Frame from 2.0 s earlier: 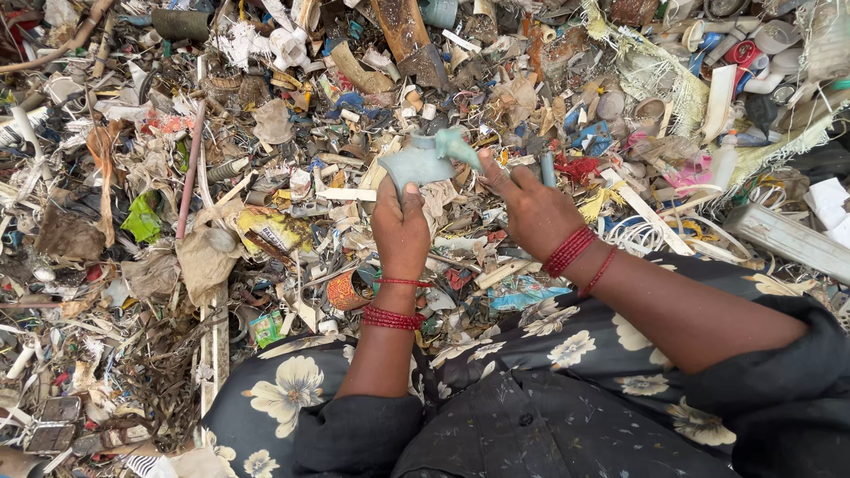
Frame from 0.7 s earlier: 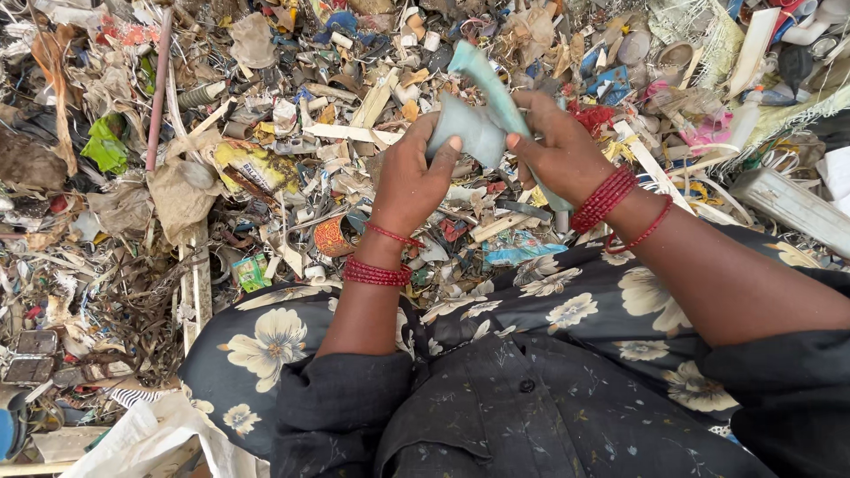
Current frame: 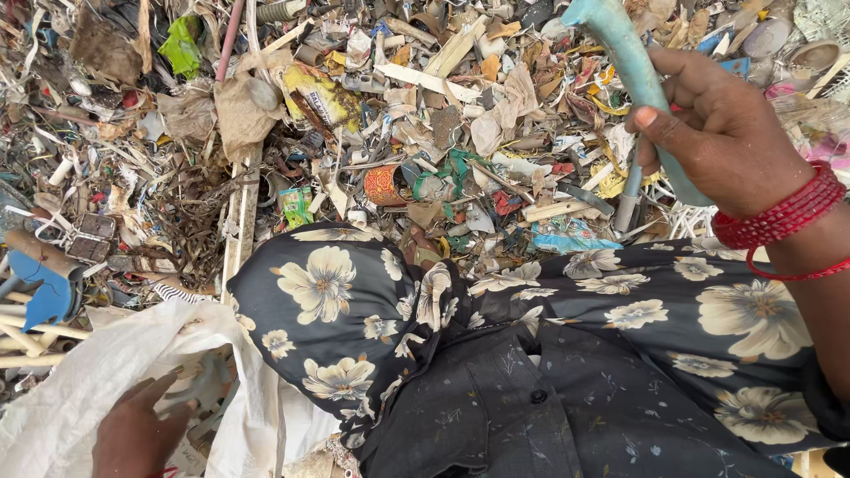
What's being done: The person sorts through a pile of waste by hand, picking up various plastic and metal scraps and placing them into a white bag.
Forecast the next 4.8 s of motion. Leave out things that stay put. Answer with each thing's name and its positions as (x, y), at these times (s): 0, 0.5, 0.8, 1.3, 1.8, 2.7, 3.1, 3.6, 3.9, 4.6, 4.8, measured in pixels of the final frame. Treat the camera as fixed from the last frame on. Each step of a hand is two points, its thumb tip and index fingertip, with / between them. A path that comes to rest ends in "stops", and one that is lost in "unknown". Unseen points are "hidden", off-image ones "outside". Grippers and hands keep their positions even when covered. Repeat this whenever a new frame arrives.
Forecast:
teal plastic scraper handle: (640, 80) (667, 81) (679, 94) (676, 72) (685, 23) (614, 105) (611, 105) (601, 94) (602, 97) (628, 56) (625, 59)
dirty beige plastic shard: (519, 169) (519, 169) (544, 168) (538, 152) (589, 87) (583, 45) (599, 26) (583, 37) (579, 50) (589, 53) (584, 44)
left hand: (196, 401)/(170, 372) (437, 108)/(443, 100) (517, 179)/(523, 172) (524, 150)/(519, 129) (537, 124)/(548, 120) (558, 83)/(560, 69) (567, 69)/(579, 60) (556, 87)/(570, 46) (553, 92)/(564, 53) stops
right hand: (638, 119)/(636, 61) (734, 127)/(710, 74) (764, 152)/(728, 87) (744, 126)/(709, 54) (668, 77)/(687, 63) (639, 159)/(644, 96) (651, 146)/(639, 95) (661, 160)/(622, 100) (668, 150)/(624, 88) (677, 136)/(634, 76) (664, 148)/(630, 89)

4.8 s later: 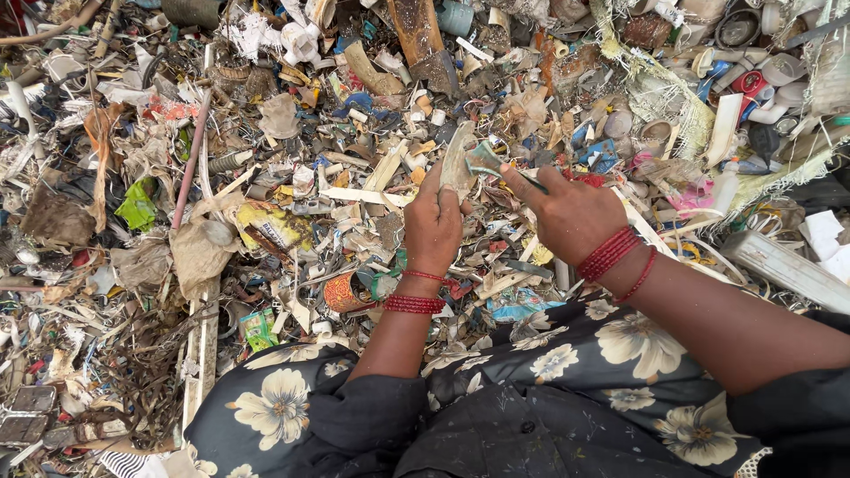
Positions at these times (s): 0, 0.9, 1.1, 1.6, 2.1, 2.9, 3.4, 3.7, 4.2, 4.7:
teal plastic scraper handle: (489, 163) (484, 183) (503, 161) (499, 177) (493, 182) (474, 209) (475, 218) (478, 210) (476, 212) (483, 196)
dirty beige plastic shard: (456, 159) (453, 165) (463, 163) (467, 165) (468, 171) (475, 176) (477, 178) (480, 171) (479, 167) (474, 157)
left hand: (443, 191)/(445, 161) (443, 192)/(442, 161) (448, 192)/(444, 162) (450, 194)/(448, 170) (453, 194)/(459, 171) (422, 178)/(465, 172) (422, 178)/(461, 173) (429, 177)/(467, 169) (427, 177)/(462, 164) (451, 181)/(461, 168)
right hand: (537, 219)/(499, 183) (538, 223)/(496, 185) (552, 216)/(513, 174) (554, 232)/(513, 188) (550, 223)/(509, 182) (546, 239)/(499, 202) (545, 254)/(498, 212) (545, 253)/(502, 204) (513, 248)/(496, 201) (530, 223)/(499, 182)

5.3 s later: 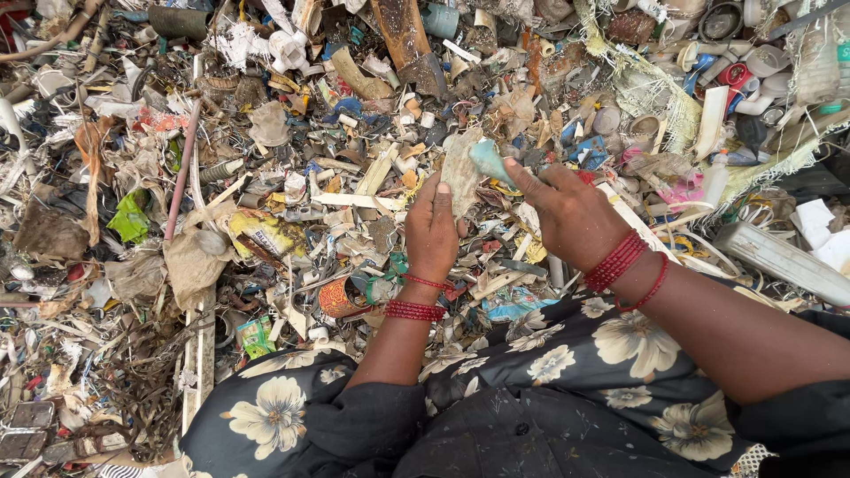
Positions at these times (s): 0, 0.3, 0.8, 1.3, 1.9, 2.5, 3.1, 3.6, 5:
teal plastic scraper handle: (493, 163) (523, 130) (531, 170) (503, 191) (524, 208) (518, 170) (474, 185) (456, 199) (466, 172)
dirty beige plastic shard: (460, 169) (444, 150) (163, 428) hidden hidden hidden hidden hidden hidden
flat dark grey scrap: hidden hidden (375, 227) (375, 227) (391, 221) (390, 214) (436, 176) (452, 171) (448, 185)
left hand: (444, 186)/(451, 171) (441, 183)/(428, 152) (146, 429)/(140, 407) (175, 432)/(145, 414) (390, 237)/(389, 221) (389, 207)/(376, 203) (418, 165)/(425, 156) (404, 149)/(447, 145) (392, 159)/(454, 143)
right hand: (546, 208)/(503, 165) (558, 179)/(536, 126) (570, 198)/(540, 157) (543, 212)/(520, 179) (583, 237)/(549, 196) (549, 197)/(535, 160) (508, 224)/(488, 172) (510, 225)/(474, 177) (521, 215)/(483, 171)

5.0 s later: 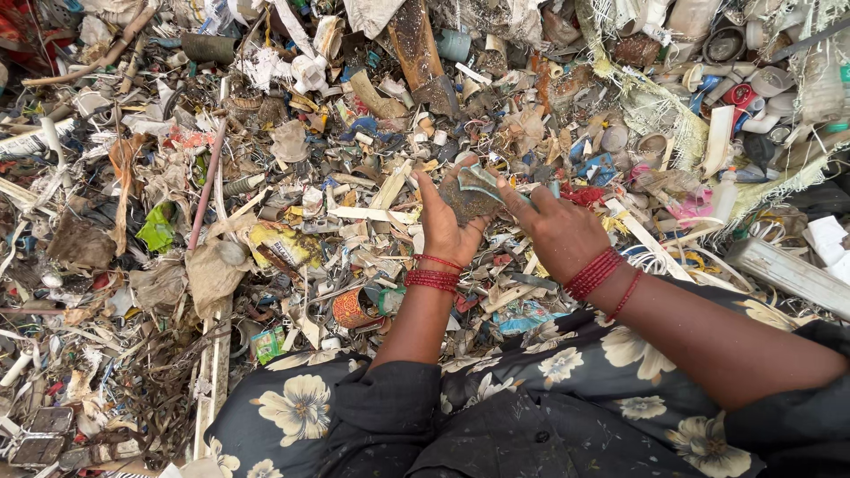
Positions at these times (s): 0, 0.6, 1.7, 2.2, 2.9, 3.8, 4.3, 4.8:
teal plastic scraper handle: (483, 185) (484, 194) (491, 212) (492, 205) (482, 227) (490, 200) (484, 225) (477, 214)
left hand: (413, 173)/(471, 158) (395, 180)/(445, 154) (423, 175)/(468, 163) (421, 177)/(469, 167) (404, 179)/(468, 162) (413, 180)/(482, 164) (405, 180)/(462, 172) (413, 175)/(483, 167)
right hand: (536, 225)/(500, 183) (540, 236)/(508, 192) (514, 240)/(504, 206) (515, 236)/(505, 204) (517, 253)/(498, 218) (517, 239)/(505, 196) (522, 254)/(504, 217) (512, 245)/(498, 202)

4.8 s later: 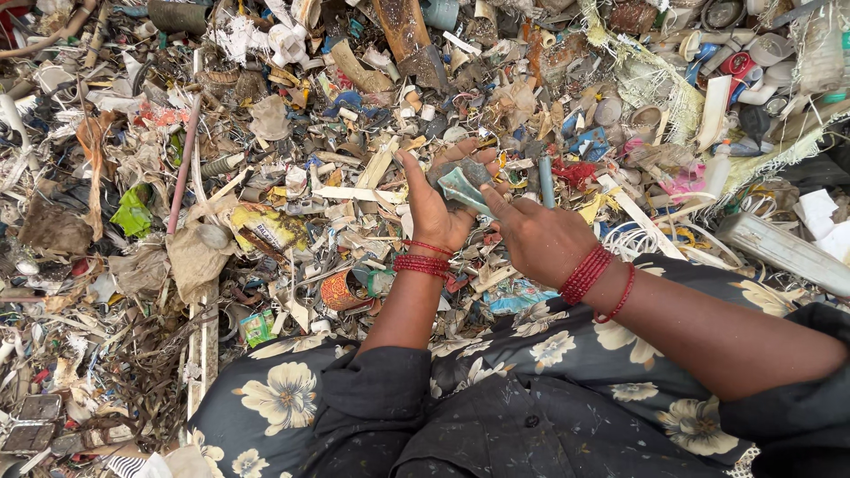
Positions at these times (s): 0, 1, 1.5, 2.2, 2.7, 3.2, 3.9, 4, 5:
teal plastic scraper handle: (466, 193) (507, 183) (475, 200) (523, 183) (512, 180) (483, 207) (476, 190) (470, 198) (464, 206)
flat dark grey scrap: (461, 179) (438, 163) (439, 165) outside hidden hidden hidden hidden hidden
small pale grey plastic shard: hidden hidden (430, 298) (430, 298) (430, 298) (430, 298) (438, 171) (448, 167) (432, 174)
left hand: (398, 153)/(471, 143) (442, 152)/(444, 130) (449, 140)/(449, 108) outside (251, 372)/(228, 344) (434, 297)/(439, 290) (427, 176)/(431, 182) (426, 179)/(443, 161) (398, 151)/(446, 151)
right hand: (502, 224)/(488, 180) (523, 213)/(520, 184) (502, 222)/(480, 182) (551, 201)/(529, 169) (541, 196)/(523, 171) (527, 217)/(497, 193) (510, 211)/(491, 182) (501, 217)/(481, 184) (502, 229)/(470, 193)

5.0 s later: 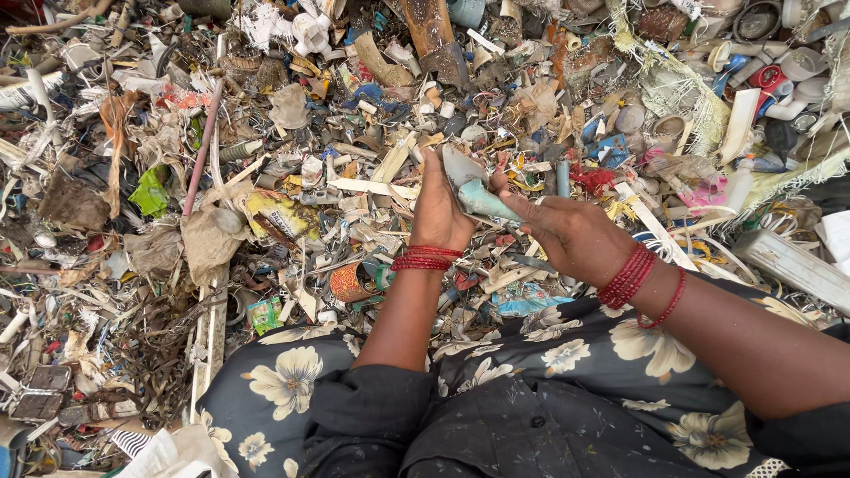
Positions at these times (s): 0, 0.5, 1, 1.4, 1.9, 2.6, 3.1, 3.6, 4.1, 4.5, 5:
teal plastic scraper handle: (489, 203) (532, 181) (543, 171) (502, 172) (503, 172) (510, 166) (505, 168) (496, 172) (507, 173) (532, 199) (840, 310)
small pale grey plastic shard: (462, 169) (450, 178) (486, 160) (485, 141) (482, 141) (484, 159) (486, 158) (481, 149) (484, 159) (428, 202) (425, 212)
left hand: (425, 143)/(473, 147) (421, 150)/(441, 138) (478, 166)/(472, 165) (470, 163)/(476, 146) (469, 164)/(474, 146) (479, 170)/(482, 150) (478, 168)/(475, 146) (471, 169)/(467, 149) (475, 169)/(475, 151) (411, 217)/(413, 196) (416, 224)/(425, 222)
right hand: (524, 230)/(496, 190) (526, 215)/(529, 162) (542, 178)/(533, 164) (534, 202)/(520, 155) (533, 196)/(523, 161) (524, 196)/(520, 153) (564, 213)/(519, 169) (556, 215)/(524, 157) (549, 222)/(525, 165) (549, 249)/(542, 193) (765, 348)/(807, 320)

